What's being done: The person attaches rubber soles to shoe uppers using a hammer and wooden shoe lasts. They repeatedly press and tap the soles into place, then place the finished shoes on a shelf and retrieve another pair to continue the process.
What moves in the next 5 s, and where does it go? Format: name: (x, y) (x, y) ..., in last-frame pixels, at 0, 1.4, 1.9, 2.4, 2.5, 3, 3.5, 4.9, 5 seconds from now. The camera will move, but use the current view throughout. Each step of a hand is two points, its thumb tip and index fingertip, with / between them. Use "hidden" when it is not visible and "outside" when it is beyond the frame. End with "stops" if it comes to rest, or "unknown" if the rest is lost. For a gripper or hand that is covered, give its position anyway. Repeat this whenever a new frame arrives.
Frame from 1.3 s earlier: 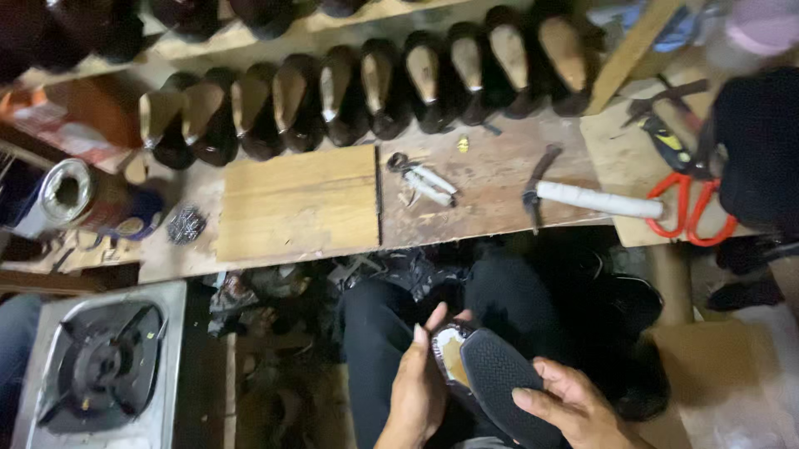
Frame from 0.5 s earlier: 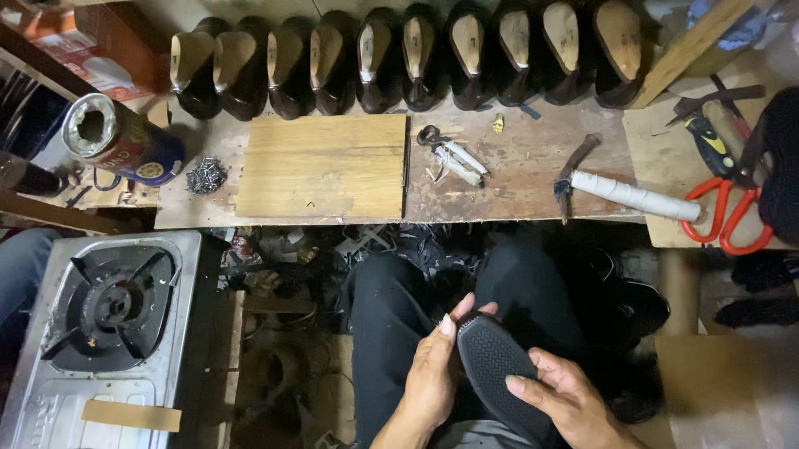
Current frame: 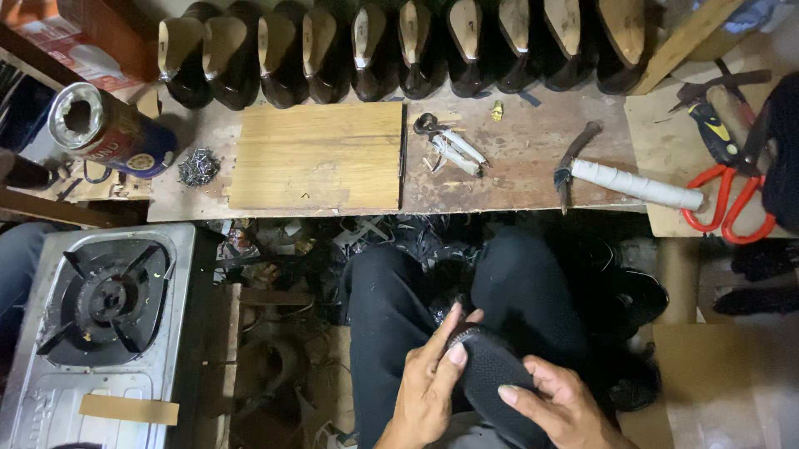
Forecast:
brown shoe on wooden last: (474, 362) (474, 382) (466, 384) (469, 383) (469, 381) (468, 305) (477, 312) (481, 313) (481, 319)
black rubber sole: (499, 384) (482, 394) (464, 397) (465, 404) (465, 405) (484, 336) stops
left hand: (457, 352)/(458, 305) (454, 366)/(452, 339) (433, 365)/(439, 347) (443, 381)/(444, 362) (444, 387)/(441, 367) (422, 345)/(410, 335) (452, 333)/(438, 305) (475, 302)/(464, 258) (478, 307)/(465, 265)
right hand: (507, 397)/(502, 385) (479, 397)/(485, 401) (500, 418)/(516, 425) (493, 414)/(512, 418) (493, 414)/(512, 420) (530, 326)/(533, 270) (485, 301)/(485, 279) (492, 302)/(497, 282) (492, 309)/(498, 287)

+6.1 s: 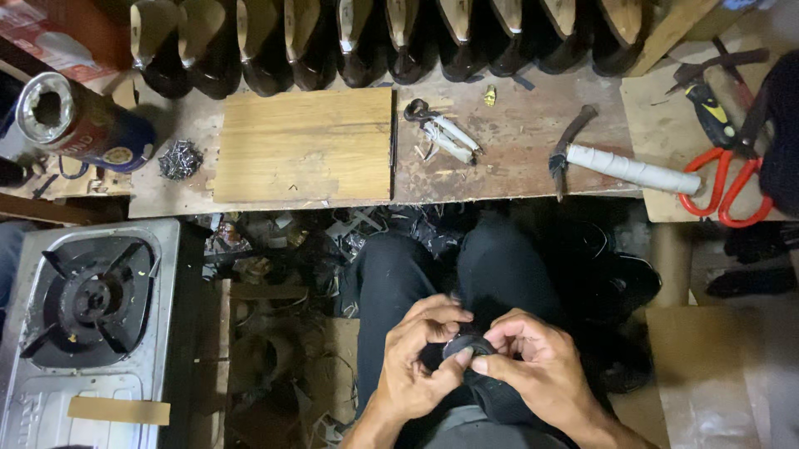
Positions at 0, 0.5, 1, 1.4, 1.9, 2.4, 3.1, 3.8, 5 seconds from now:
brown shoe on wooden last: (467, 362) (461, 371) (452, 374) (445, 380) (446, 386) (465, 406) (486, 395) (492, 409) (437, 325)
black rubber sole: (477, 372) (468, 381) (452, 387) (445, 391) (448, 405) (471, 419) (501, 404) (499, 421) (442, 349)
left hand: (464, 357)/(450, 337) (461, 373)/(448, 348) (433, 397)/(436, 353) (441, 396)/(432, 371) (426, 405)/(413, 380) outside/(456, 379) (480, 432)/(476, 368) (482, 448)/(483, 385) (402, 366)/(384, 350)
right hand: (480, 363)/(489, 346) (472, 383)/(490, 369) (468, 408)/(483, 384) (464, 392)/(484, 392) (478, 407)/(499, 398) (475, 427)/(479, 378) (501, 413)/(499, 368) (519, 421)/(522, 386) (473, 349)/(467, 306)

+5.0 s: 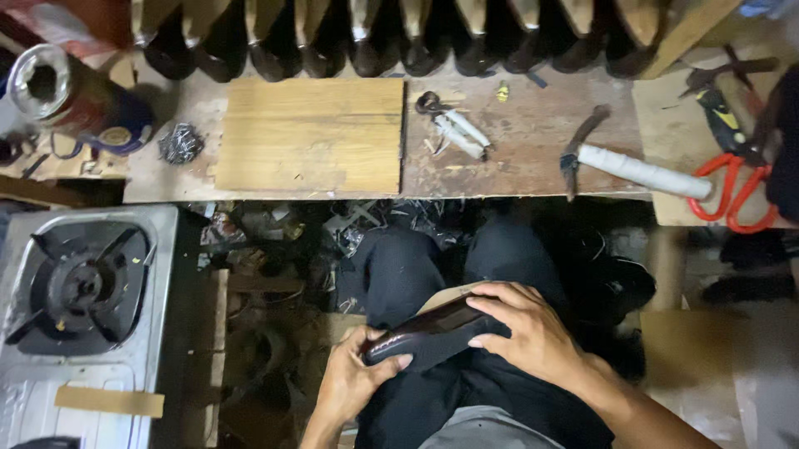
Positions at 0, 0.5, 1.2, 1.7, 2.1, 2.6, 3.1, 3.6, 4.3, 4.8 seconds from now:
brown shoe on wooden last: (439, 322) (445, 319) (453, 318) (459, 321) (451, 318) (448, 322) (459, 328) (468, 331) (473, 322) (486, 338)
black rubber sole: (444, 345) (443, 346) (458, 343) (461, 346) (449, 343) (448, 342) (466, 358) (467, 366) (462, 359) (464, 372)
left hand: (402, 362)/(384, 346) (430, 358)/(422, 315) (430, 356)/(424, 318) (433, 363)/(427, 327) (402, 368)/(400, 310) (445, 354)/(422, 306) (462, 365)/(442, 314) (466, 391)/(457, 335) (475, 383)/(461, 325) (490, 431)/(484, 353)
right hand: (476, 346)/(471, 303) (463, 344)/(468, 331) (502, 338)/(498, 313) (495, 346)/(506, 323) (500, 333)/(502, 299) (461, 349)/(462, 315) (463, 365)/(480, 344) (468, 368)/(489, 356) (468, 361)/(472, 347) (489, 389)/(514, 371)

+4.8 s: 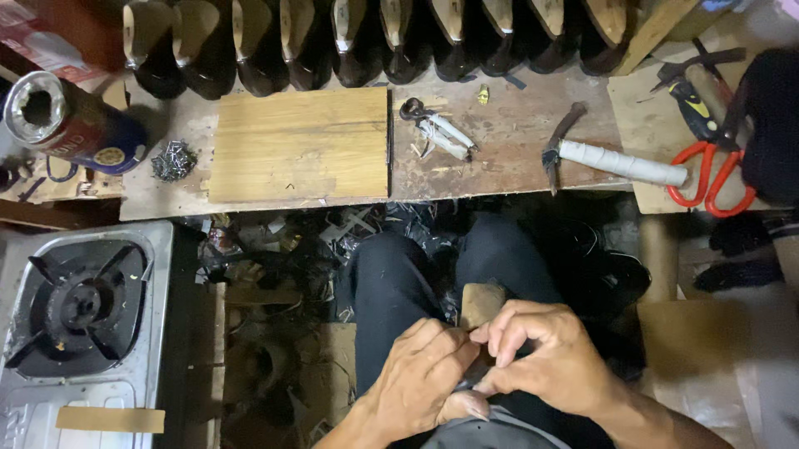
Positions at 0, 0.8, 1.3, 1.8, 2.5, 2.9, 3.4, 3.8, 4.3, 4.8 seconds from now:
brown shoe on wooden last: (479, 332) (479, 369) (485, 343) (488, 350) (456, 363) (469, 370) (476, 366) stops
black rubber sole: (458, 364) (463, 385) hidden hidden (464, 354) (493, 365) (501, 365) (500, 360) stops
hammer with white-wrapped handle: (599, 160) (599, 160) (599, 160) (599, 160) (591, 158) (566, 365) (555, 363) (554, 342) (551, 337) (544, 295)
left hand: (486, 421)/(477, 346) (396, 336)/(430, 321) (456, 311)/(410, 248) (447, 347)/(431, 254) (409, 292)/(432, 269) (441, 275)/(450, 278) (467, 276)/(464, 279) (475, 279)/(468, 281) (501, 321)/(463, 284) (502, 323)/(465, 287)
right hand: (485, 382)/(508, 362) (512, 337)/(488, 306) (515, 380)/(503, 329) (520, 389)/(496, 336) (567, 161)/(561, 128) (538, 333)/(523, 307) (524, 344)/(521, 332) (528, 320)/(517, 309) (522, 313)/(512, 305) (498, 283)/(490, 280)

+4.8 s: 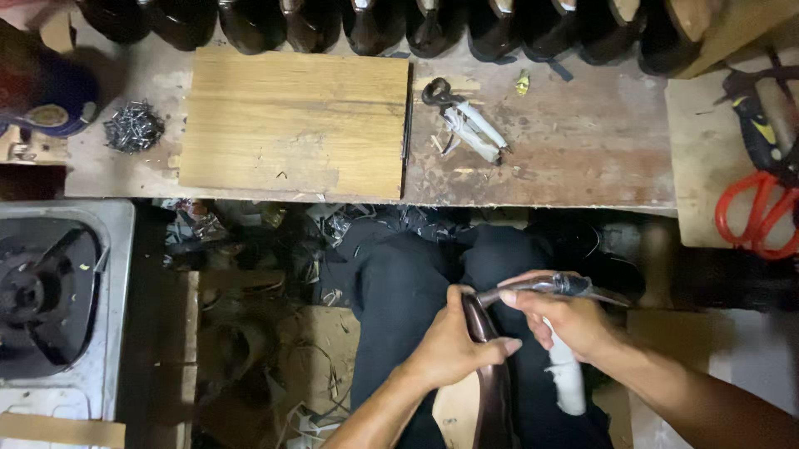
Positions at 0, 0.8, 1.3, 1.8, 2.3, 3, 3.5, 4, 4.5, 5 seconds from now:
brown shoe on wooden last: (477, 387) outside outside outside (530, 391) (459, 331) (459, 330) (464, 337) (462, 340) (462, 384)
black rubber sole: (507, 387) hidden hidden hidden hidden (488, 333) (488, 331) (492, 338) (491, 343) (491, 381)
hammer with white-wrapped handle: (559, 319) outside outside outside outside outside (574, 431) (555, 389) (561, 346) (583, 408)
left hand: (514, 351)/(472, 300) outside/(533, 417) outside/(547, 448) outside/(574, 408) outside (452, 340)/(492, 361) (455, 351)/(480, 361) (458, 362)/(484, 367) (460, 360)/(498, 370) (461, 313)/(453, 292)
right hand: (510, 302)/(500, 294) outside/(567, 439) outside outside/(576, 422) (599, 416)/(599, 364) (515, 448)/(526, 427) (525, 405)/(525, 386) (517, 358)/(514, 350) (532, 314)/(516, 307) (549, 364)/(529, 346)

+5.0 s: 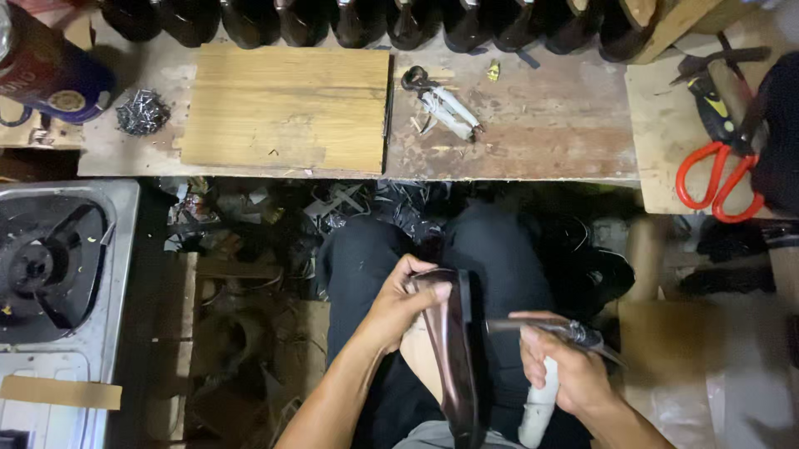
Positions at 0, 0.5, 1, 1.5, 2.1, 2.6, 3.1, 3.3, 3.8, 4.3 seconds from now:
brown shoe on wooden last: (446, 355) (447, 348) (454, 340) (447, 327) (466, 395) (463, 438) (462, 398) (460, 384) (444, 323) (447, 325)
black rubber sole: (473, 352) (475, 348) (481, 337) (477, 322) (499, 394) (497, 437) (500, 401) (503, 381) (468, 323) (475, 324)
hammer with white-wrapped handle: (552, 357) (545, 360) (556, 343) (557, 325) (605, 438) outside (540, 401) (552, 389) (558, 377) (552, 367)
left hand: (444, 287)/(438, 270) (456, 282)/(448, 284) (464, 291)/(456, 290) (463, 299)/(447, 279) (492, 437)/(468, 376) outside/(468, 416) (471, 422)/(460, 384) (418, 398)/(416, 356) (431, 339)/(456, 334) (455, 355)/(451, 337)
right hand: (530, 335)/(512, 321) (504, 343)/(499, 326) (519, 328)/(510, 318) (527, 318)/(509, 303) (546, 431)/(531, 394) outside/(533, 418) (509, 443)/(506, 347) (494, 417)/(498, 330) (515, 370)/(506, 329) (506, 360)/(495, 355)

